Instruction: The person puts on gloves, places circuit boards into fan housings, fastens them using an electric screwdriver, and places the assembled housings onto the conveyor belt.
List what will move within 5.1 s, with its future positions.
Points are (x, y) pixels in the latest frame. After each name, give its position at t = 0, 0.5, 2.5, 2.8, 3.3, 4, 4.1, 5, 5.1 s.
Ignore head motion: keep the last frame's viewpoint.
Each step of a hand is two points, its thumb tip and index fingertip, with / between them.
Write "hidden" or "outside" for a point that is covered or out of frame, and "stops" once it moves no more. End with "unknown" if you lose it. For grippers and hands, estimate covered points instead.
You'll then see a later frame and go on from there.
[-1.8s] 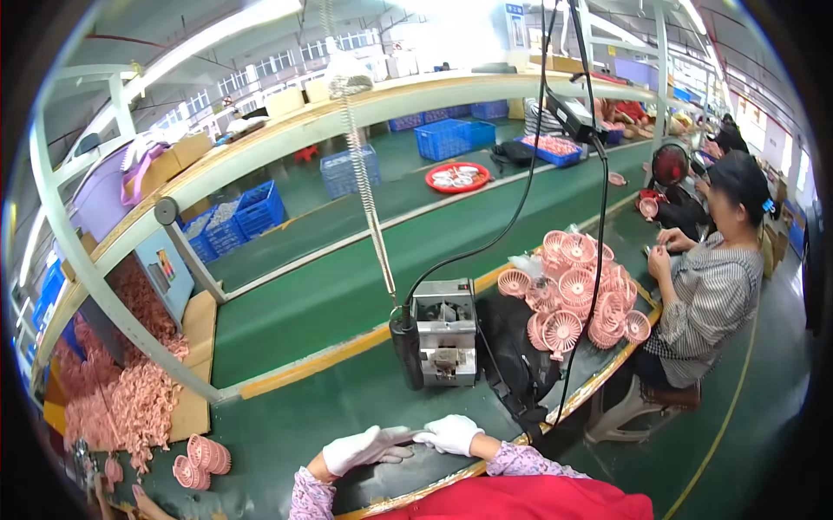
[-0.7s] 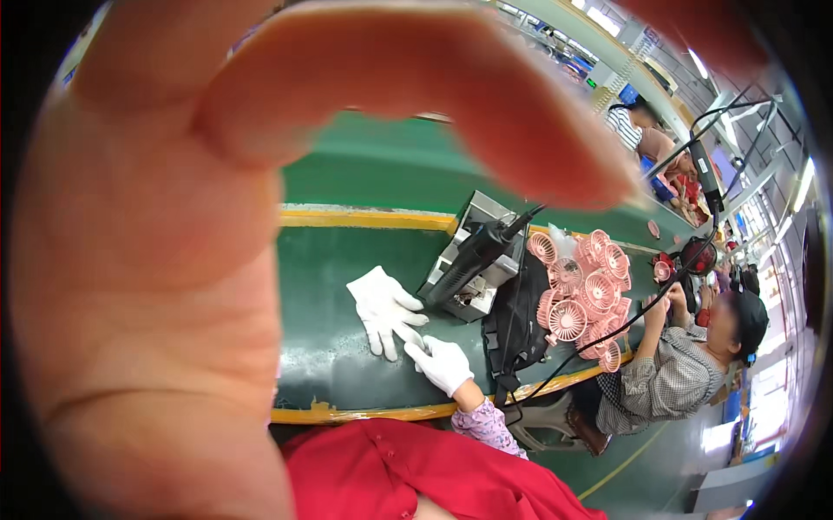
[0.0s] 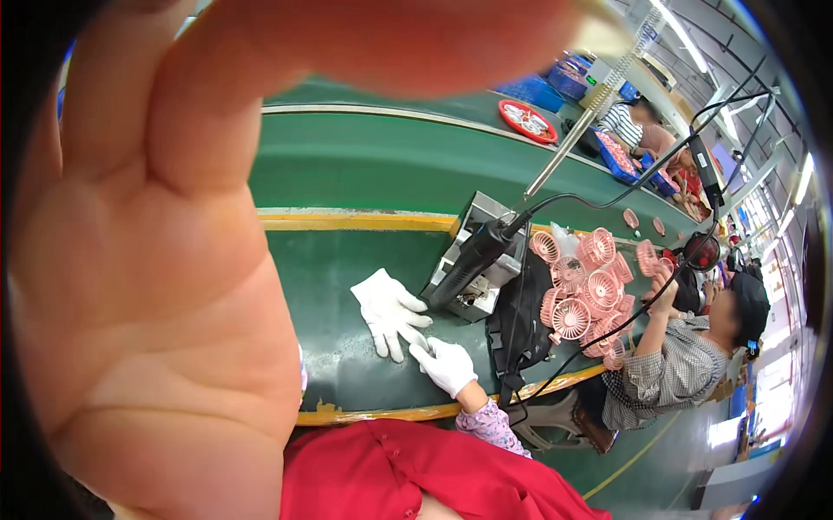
black phone: (661, 74) (661, 74) (661, 74) (590, 5) outside outside stops
left hand: outside/(213, 481) outside/(213, 138) (290, 286)/(294, 284) (294, 288)/(298, 285) (300, 287)/(303, 284) (313, 285)/(316, 282) (316, 282)/(318, 278) (381, 353)/(384, 343) (370, 353)/(377, 346)
right hand: (412, 347)/(425, 358) (405, 351)/(417, 357) (627, 47)/(630, 49) (584, 15)/(593, 3) outside (570, 0)/outside (615, 64)/(607, 49) (389, 336)/(396, 332) (382, 340)/(392, 342)

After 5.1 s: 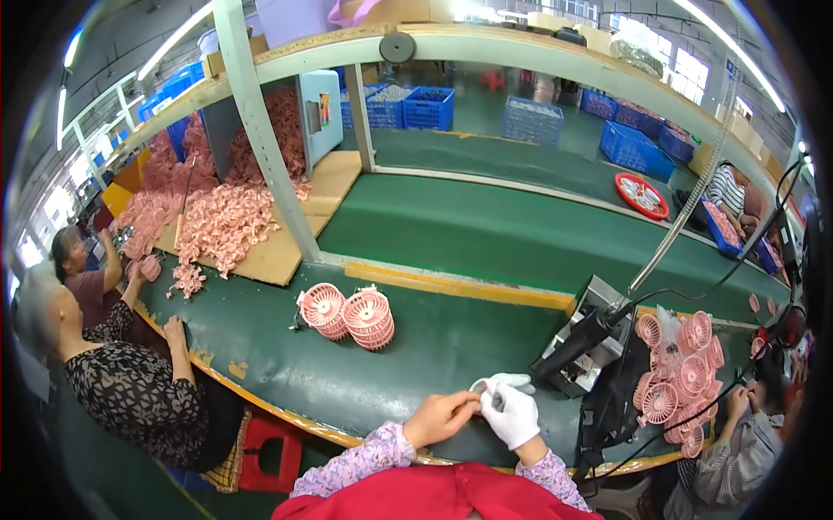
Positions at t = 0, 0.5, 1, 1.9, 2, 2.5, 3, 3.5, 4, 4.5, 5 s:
black electric screwdriver: (573, 346) (573, 346) (573, 346) (556, 356) (572, 363) (621, 334) (606, 351) (562, 354) (619, 336) (573, 364) (572, 365)
pink fan housing: (366, 311) (366, 311) (366, 311) (388, 321) (413, 332) (507, 390) (509, 393) (512, 393) stops
left hand: (473, 405)/(480, 400) (464, 372)/(478, 378) (467, 350)/(487, 342) (399, 344)/(387, 298) (418, 366)/(412, 315) (494, 426)/(490, 410) (499, 427)/(486, 419) (501, 428)/(488, 420) (504, 425)/(493, 416) stops
right hand: (485, 396)/(494, 399) (460, 415)/(469, 414) (435, 438)/(448, 440) (528, 366)/(536, 347) (541, 371)/(551, 348) (618, 345)/(606, 317) (608, 381)/(582, 327) (563, 384)/(532, 343) (611, 348)/(599, 320) (562, 395)/(539, 344) (560, 398)/(540, 343)

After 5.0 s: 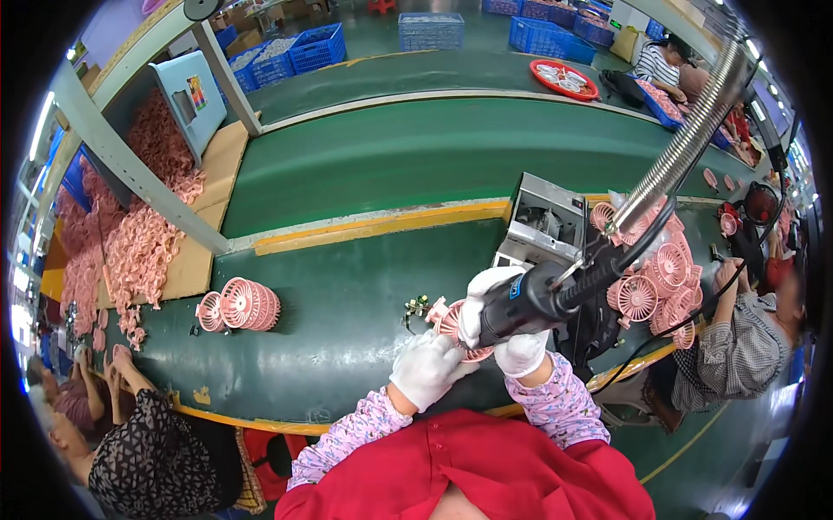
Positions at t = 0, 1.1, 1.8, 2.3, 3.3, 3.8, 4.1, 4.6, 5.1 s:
black electric screwdriver: (521, 305) (461, 303) (439, 310) (446, 310) (477, 314) (454, 310) (619, 299) (561, 259) (519, 277)
pink fan housing: (466, 330) hidden hidden hidden hidden hidden (447, 306) (337, 230) (337, 230)
left hand: (473, 366)/(460, 358) (461, 369)/(454, 351) (465, 367)/(463, 348) (470, 369)/(468, 349) (470, 366)/(467, 345) (462, 367)/(458, 348) (441, 347)/(433, 336) (462, 375)/(447, 369) (465, 375)/(449, 369)
right hand: (513, 353)/(476, 280) (454, 355)/(429, 306) (420, 344)/(421, 308) (423, 345)/(423, 315) (430, 343)/(432, 314) (422, 334)/(431, 311) (540, 291)/(564, 266) (514, 268)/(529, 249) (462, 296)/(478, 275)

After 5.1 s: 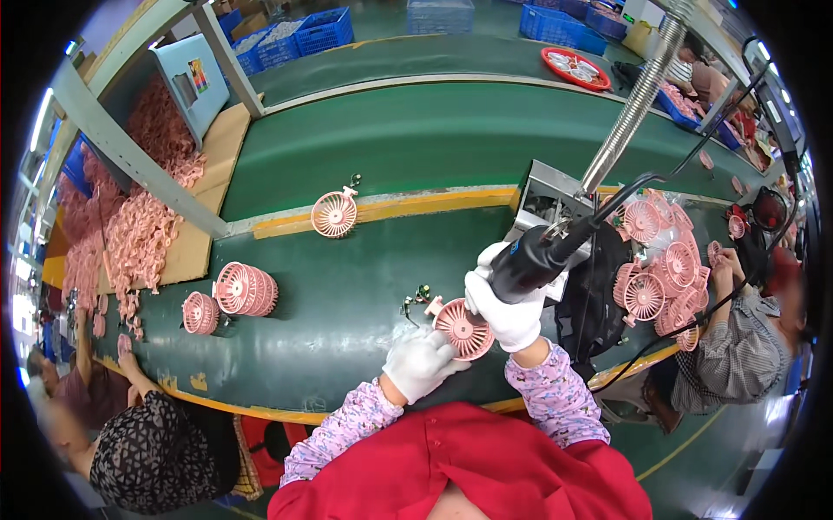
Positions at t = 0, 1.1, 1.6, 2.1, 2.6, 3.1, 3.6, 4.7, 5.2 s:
black electric screwdriver: (523, 266) (586, 296) (501, 306) (624, 296) (574, 271) (512, 274) (594, 249) (614, 265) (538, 276)
pink fan housing: (463, 329) (462, 326) (452, 321) (450, 286) (550, 161) stops
pink fan housing: hidden hidden hidden (465, 332) (461, 325) (462, 327) (464, 324) (422, 227) (394, 177)
left hand: (464, 365)/(447, 359) (467, 364)/(452, 354) (472, 359)/(457, 346) (453, 335)/(441, 324) (461, 361)/(444, 356) (464, 362)/(446, 355) (460, 362)/(450, 352) (427, 290)/(415, 256) (458, 356)/(448, 347)
right hand: (463, 284)/(480, 264) (524, 290)/(537, 267) (442, 320)/(456, 298) (553, 291)/(578, 273) (511, 276)/(539, 250) (464, 285)/(483, 264) (539, 245)/(564, 228) (552, 253)/(583, 232) (484, 283)/(504, 262)

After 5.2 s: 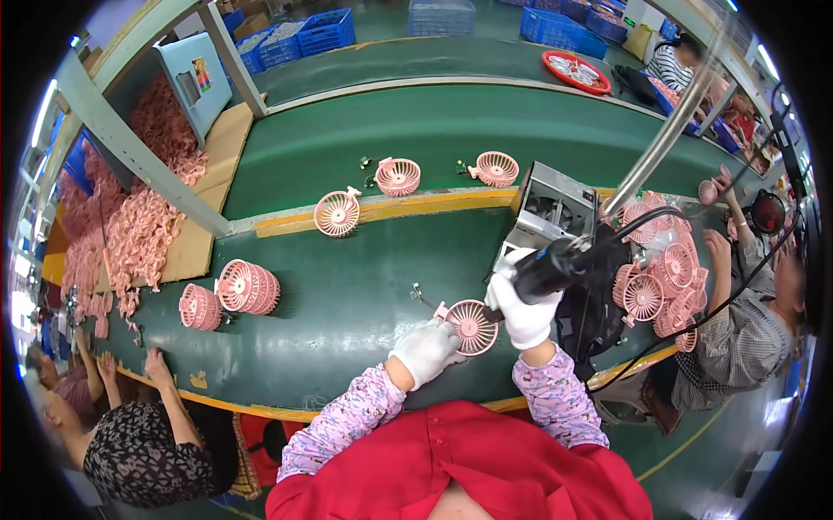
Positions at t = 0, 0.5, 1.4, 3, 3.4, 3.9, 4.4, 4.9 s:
black electric screwdriver: (540, 277) (511, 276) (495, 302) (574, 244) (604, 273) (522, 254) (587, 256) (594, 255)
pink fan housing: (470, 326) (469, 327) (459, 317) (480, 130) stops
pink fan housing: (237, 285) (237, 285) (237, 285) (392, 300) (451, 318) (457, 318) stops
left hand: (460, 356)/(450, 347) (460, 359)/(452, 348) (472, 347)/(464, 336) (415, 328)/(394, 298) (460, 368)/(451, 340) (461, 360)/(444, 349) (460, 357)/(446, 346) (465, 353)/(444, 345)
right hand: (487, 283)/(507, 263) (464, 298)/(477, 269) (445, 312)/(457, 302) (529, 249)/(544, 233) (525, 278)/(559, 239) (457, 276)/(474, 249) (523, 257)/(545, 226) (531, 257)/(554, 234)

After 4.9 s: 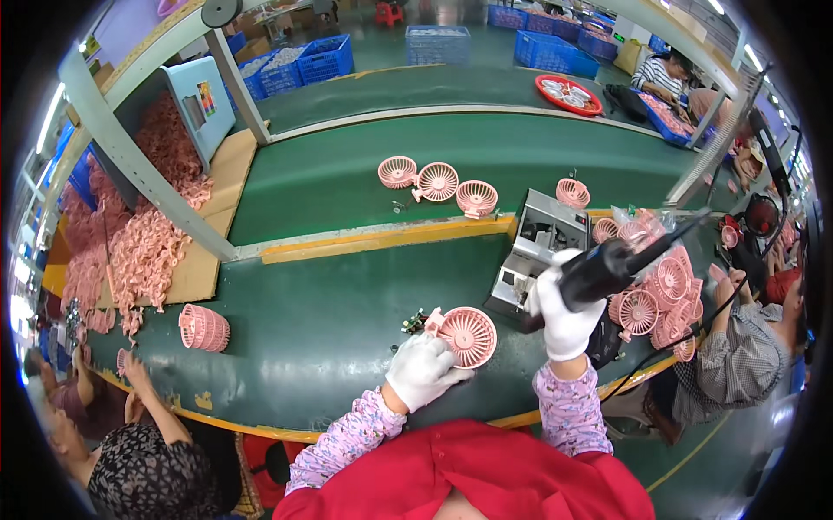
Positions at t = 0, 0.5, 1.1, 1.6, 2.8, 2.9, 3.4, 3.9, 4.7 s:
black electric screwdriver: (590, 277) (592, 279) (493, 306) (585, 256) (511, 274) (505, 276) (527, 283) (574, 280) (575, 310)
pink fan housing: (466, 337) (466, 335) (456, 335) (344, 259) stops
pink fan housing: hidden hidden hidden (464, 340) (469, 338) (468, 340) (465, 341) (469, 337) (456, 322)
left hand: (469, 374)/(449, 368) (471, 372)/(451, 366) (473, 371)/(458, 361) (455, 352)/(450, 338) (471, 375)/(449, 363) (470, 375)/(449, 364) (468, 377)/(452, 365) (472, 372)/(453, 363) (453, 360)/(441, 348)
right hand: (531, 282)/(552, 260) (529, 289)/(550, 263) (446, 335)/(454, 302) (537, 258)/(556, 245) (465, 301)/(473, 269) (461, 300)/(469, 269) (484, 301)/(495, 269) (520, 290)/(536, 267) (525, 346)/(520, 292)

